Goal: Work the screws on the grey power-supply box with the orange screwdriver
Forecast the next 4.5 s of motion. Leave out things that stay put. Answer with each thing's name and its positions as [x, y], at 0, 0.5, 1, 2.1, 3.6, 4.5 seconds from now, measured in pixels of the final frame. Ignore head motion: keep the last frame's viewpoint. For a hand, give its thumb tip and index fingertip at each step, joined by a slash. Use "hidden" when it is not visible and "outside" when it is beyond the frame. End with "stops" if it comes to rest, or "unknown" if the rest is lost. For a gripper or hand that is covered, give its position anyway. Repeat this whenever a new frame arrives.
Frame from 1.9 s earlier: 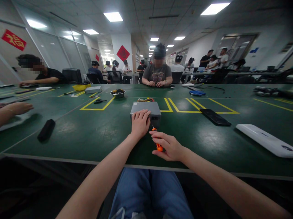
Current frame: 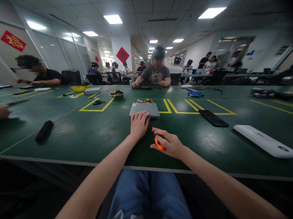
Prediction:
orange and black screwdriver: [157, 139] [156, 139] [158, 139] [168, 136] [212, 113] [211, 116]
right hand: [153, 147]/[154, 140] [156, 139]/[152, 138] [154, 136]/[155, 137] [165, 136]/[164, 133] [214, 114]/[212, 113] [199, 118]/[206, 119]

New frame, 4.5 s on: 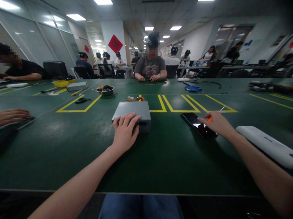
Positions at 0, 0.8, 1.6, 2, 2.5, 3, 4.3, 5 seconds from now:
orange and black screwdriver: [212, 118] [214, 115] [162, 123] stops
black smartphone: [198, 125] [198, 125] [188, 117] [193, 121] [193, 120] [195, 120] [199, 124] [199, 124]
right hand: [197, 119]/[205, 119] [194, 118]/[203, 113] [180, 123]/[184, 113] [191, 125]/[201, 115] [192, 124]/[202, 113] [191, 124]/[200, 117] [201, 125]/[204, 117] [200, 123]/[203, 116]

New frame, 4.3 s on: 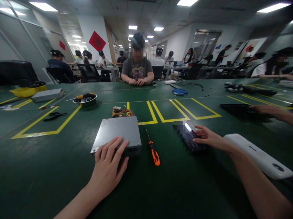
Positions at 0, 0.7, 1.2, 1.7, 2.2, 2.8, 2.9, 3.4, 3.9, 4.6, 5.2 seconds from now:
black smartphone: [190, 136] [190, 136] [190, 136] [190, 136] [189, 136] [196, 127] [197, 126] [198, 124] [196, 126] stops
right hand: [193, 139]/[194, 127] [192, 137]/[193, 126] [184, 133]/[191, 126] [191, 138]/[192, 127] [187, 149]/[196, 127] [196, 135]/[207, 122] [198, 133]/[209, 122] [199, 133]/[208, 117] [198, 134]/[197, 126] [200, 134]/[207, 131] [200, 133]/[204, 124]

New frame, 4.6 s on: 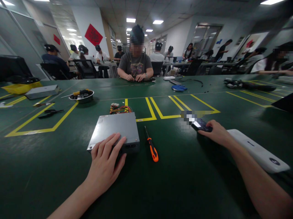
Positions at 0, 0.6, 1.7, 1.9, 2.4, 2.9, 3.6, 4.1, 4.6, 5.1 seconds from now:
right hand: [199, 130]/[206, 127] [199, 129]/[203, 120] [200, 128]/[201, 128] [203, 127]/[203, 127] [199, 127]/[206, 120] [194, 128]/[198, 124] [200, 129]/[205, 122] [198, 127]/[196, 121] [198, 126]/[196, 122] [208, 125]/[205, 127]

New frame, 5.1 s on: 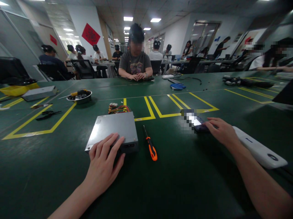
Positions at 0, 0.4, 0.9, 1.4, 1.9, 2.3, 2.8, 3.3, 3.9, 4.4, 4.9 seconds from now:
orange and black screwdriver: [150, 145] [150, 145] [150, 145] [150, 145] [152, 160] [154, 180] [142, 186] [137, 182] [126, 193] [124, 203] outside
black smartphone: [197, 122] [198, 123] [196, 121] [196, 119] [206, 129] stops
left hand: [120, 153]/[124, 138] [120, 153]/[124, 138] [120, 153]/[124, 138] [118, 155]/[122, 139] [105, 161]/[102, 144] [109, 158]/[101, 145] [111, 155]/[102, 143] [111, 155]/[102, 143] [115, 156]/[117, 143] stops
right hand: [207, 123]/[204, 125] [199, 125]/[207, 118] [195, 128]/[208, 117] [194, 125]/[201, 116] [142, 162]/[140, 148] [153, 198]/[150, 182] [143, 200]/[138, 186] [139, 199]/[134, 182] outside outside outside

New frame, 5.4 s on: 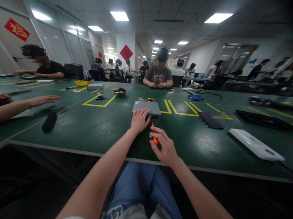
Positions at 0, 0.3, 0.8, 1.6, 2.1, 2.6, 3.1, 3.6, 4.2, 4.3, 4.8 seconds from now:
orange and black screwdriver: [154, 134] [152, 134] [152, 133] [157, 134] [154, 135] [156, 135] [157, 134] [166, 134] stops
right hand: [152, 141]/[150, 135] [151, 142]/[147, 134] [148, 144]/[151, 134] [158, 148]/[153, 137] [152, 150]/[149, 138] [156, 147]/[152, 134] [154, 143]/[153, 136] [163, 139]/[161, 135] [164, 138]/[162, 134] stops

